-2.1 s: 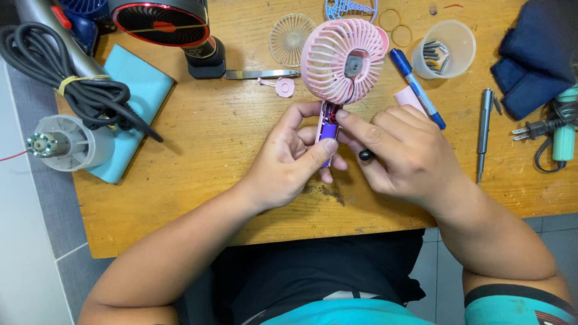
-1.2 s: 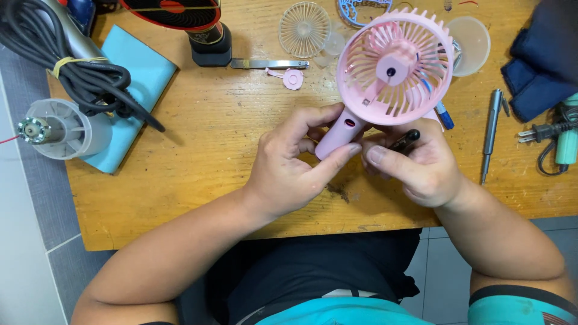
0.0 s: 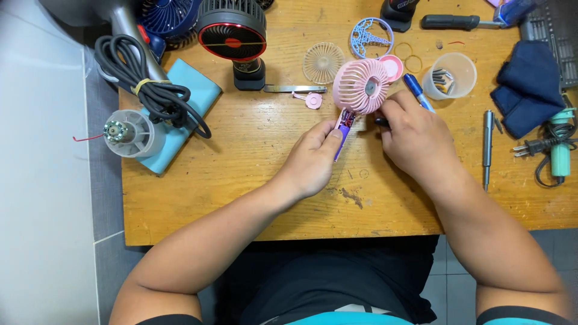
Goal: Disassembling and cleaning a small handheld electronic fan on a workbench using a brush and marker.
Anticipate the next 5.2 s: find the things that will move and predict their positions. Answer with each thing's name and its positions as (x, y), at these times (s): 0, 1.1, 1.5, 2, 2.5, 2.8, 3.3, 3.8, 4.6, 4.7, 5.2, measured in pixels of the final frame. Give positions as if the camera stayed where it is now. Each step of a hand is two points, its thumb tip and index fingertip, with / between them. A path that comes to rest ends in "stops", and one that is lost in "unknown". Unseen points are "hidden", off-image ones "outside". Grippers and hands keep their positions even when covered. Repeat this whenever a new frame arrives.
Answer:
pink handheld fan body: (357, 99) (363, 124) (363, 120) stops
black-handled brush with pink bristles: (382, 122) (423, 134) (404, 146) (414, 144) (428, 135) (415, 140) (407, 139) (456, 122) (437, 124) stops
small pink button: hidden (386, 127) (371, 142) (359, 140) (359, 141) (358, 143) (358, 145) (355, 136) (334, 113) (338, 115) (362, 154)
dark blue cloth: (529, 88) (529, 88) (529, 88) (529, 88) (529, 88) (529, 88) (529, 88) (529, 88) (528, 79) (530, 74) (378, 170)
purple cylindrical battery: (341, 141) (348, 161) (350, 168) (350, 168) (350, 168) (350, 168) (350, 168) (350, 168) (350, 168) (350, 168) hidden
left hand: (335, 132)/(348, 132) (353, 144)/(335, 159) (366, 149)/(374, 133) (362, 149)/(361, 134) (365, 151)/(365, 136) (360, 154)/(364, 138) (360, 152)/(359, 143) (356, 145)/(360, 132) (337, 121)/(336, 111) (341, 123)/(340, 113) (360, 164)/(364, 148)
right hand: (387, 121)/(386, 115) (394, 124)/(386, 119) (379, 141)/(371, 135) (421, 111)/(399, 132) (456, 133)/(426, 125) (433, 142)/(408, 133) (404, 137)/(398, 136) (448, 131)/(446, 115) (503, 102)/(499, 96) (509, 96)/(512, 95) (394, 153)/(393, 146)

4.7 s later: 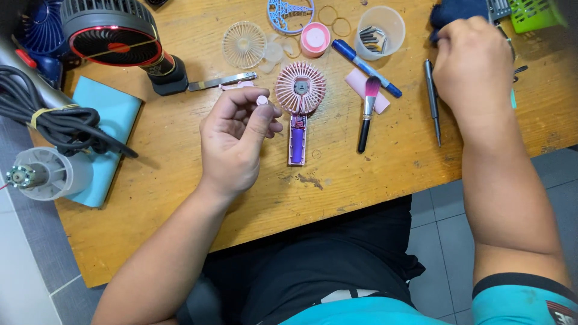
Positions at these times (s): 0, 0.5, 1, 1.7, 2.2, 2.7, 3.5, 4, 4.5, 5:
small pink button: (262, 100) (296, 137) hidden hidden (308, 129) (305, 133) hidden hidden hidden hidden
dark blue cloth: (459, 13) (305, 154) (304, 140) (310, 149) (312, 153) (301, 142) (310, 167) (314, 176) (307, 177) (307, 173)
left hand: (267, 108)/(265, 98) (297, 148)/(296, 130) (294, 145)/(313, 125) (295, 139)/(294, 119) (295, 146)/(291, 117) (293, 143)/(296, 131) (291, 143)/(295, 127) (297, 157)/(296, 143) (297, 154)/(303, 146) (296, 153)/(302, 141)
right hand: (444, 40)/(446, 38) (318, 132)/(315, 124) (316, 126)/(302, 112) (316, 125)/(309, 111) (319, 131)/(313, 128) (312, 132)/(302, 123) (319, 132)/(310, 123) (315, 148)/(313, 136) (312, 151)/(314, 136) (310, 153)/(309, 140)

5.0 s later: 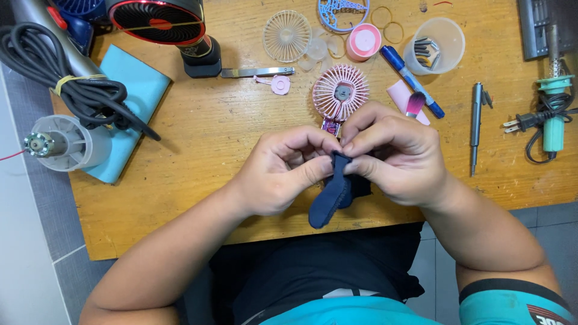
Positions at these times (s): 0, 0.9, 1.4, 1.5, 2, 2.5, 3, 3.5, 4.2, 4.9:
dark blue cloth: (338, 188) (337, 196) (339, 196) (338, 196) (337, 189) (352, 203) (342, 186) (329, 175) (335, 160) (336, 163)
left hand: (332, 165)/(338, 153) (332, 174)/(344, 166) (337, 171)/(349, 163) (335, 173)/(345, 158) (331, 159)/(340, 148) (343, 181)/(348, 158) (336, 165)/(342, 147) (317, 140)/(326, 131) (324, 148)/(330, 131) (324, 137)/(324, 118)
right hand: (348, 169)/(349, 154) (351, 179)/(355, 155) (340, 174)/(344, 158) (341, 170)/(345, 154) (344, 161)/(346, 145) (352, 162)/(346, 141) (348, 163)/(350, 143) (352, 155)/(342, 139) (341, 146)/(342, 133) (344, 136)/(334, 132)

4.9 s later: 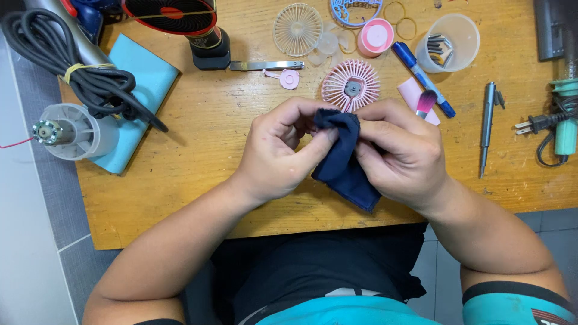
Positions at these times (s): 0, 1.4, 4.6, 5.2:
dark blue cloth: (345, 159) (348, 168) (479, 94) (479, 94)
left hand: (334, 133)/(335, 113) (331, 140)/(333, 133) (355, 155)/(351, 151) (353, 156)/(351, 153)

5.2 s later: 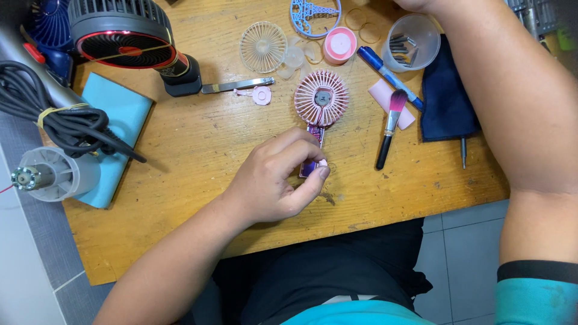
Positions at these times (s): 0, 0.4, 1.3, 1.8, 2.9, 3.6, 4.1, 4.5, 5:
pink handheld fan body: (319, 110) (319, 110) (325, 117) (313, 100) (290, 110) (300, 116) (296, 104) (297, 96) (281, 93)
small pink button: (322, 163) (311, 140) (330, 151) hidden hidden (348, 136) (359, 124) (365, 113) (373, 97)
purple cylindrical battery: (309, 166) (309, 166) (302, 157) (300, 154) (320, 144) (330, 153) (342, 139) (352, 127) (335, 115)
left hand: (324, 166)/(321, 163) (310, 145)/(317, 141) (309, 162)/(300, 140) (305, 141)/(313, 139) (315, 143)/(319, 114) (320, 152)/(327, 127) (307, 142)/(311, 124) (304, 137)/(313, 119) (297, 130)/(301, 114)

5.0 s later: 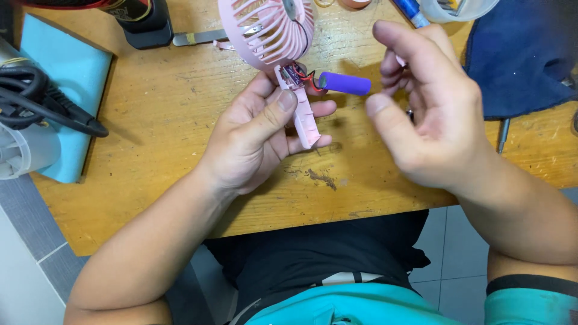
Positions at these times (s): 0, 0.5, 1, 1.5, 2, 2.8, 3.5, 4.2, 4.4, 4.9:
pink handheld fan body: (275, 49) (282, 52) (278, 48) (290, 68) (294, 75) (307, 80) (304, 76) (302, 76) (305, 75) (326, 68)
small pink button: (400, 61) (389, 99) (377, 140) (341, 125) (333, 131) (331, 139) hidden hidden hidden hidden
purple cylindrical battery: (345, 84) (362, 95) (358, 87) (369, 85) (384, 91) (391, 116) (382, 111) (374, 115) (379, 113) (404, 104)
left hand: (292, 103)/(299, 79) (286, 119)/(305, 80) (279, 111)/(300, 82) (309, 130)/(316, 93) (321, 143)/(341, 107) (328, 156)/(348, 149) (322, 145)/(346, 113) (322, 144)/(345, 116) (318, 145)/(342, 102) (317, 133)/(343, 104)
right hand: (376, 94)/(380, 27) (387, 126)/(403, 114) (371, 147)/(392, 124) (340, 137)/(345, 128) (342, 153)/(341, 132) (331, 136)/(340, 141) (336, 136)/(344, 122) (348, 155)/(337, 128) (369, 141)/(380, 96) (389, 109)/(390, 76)

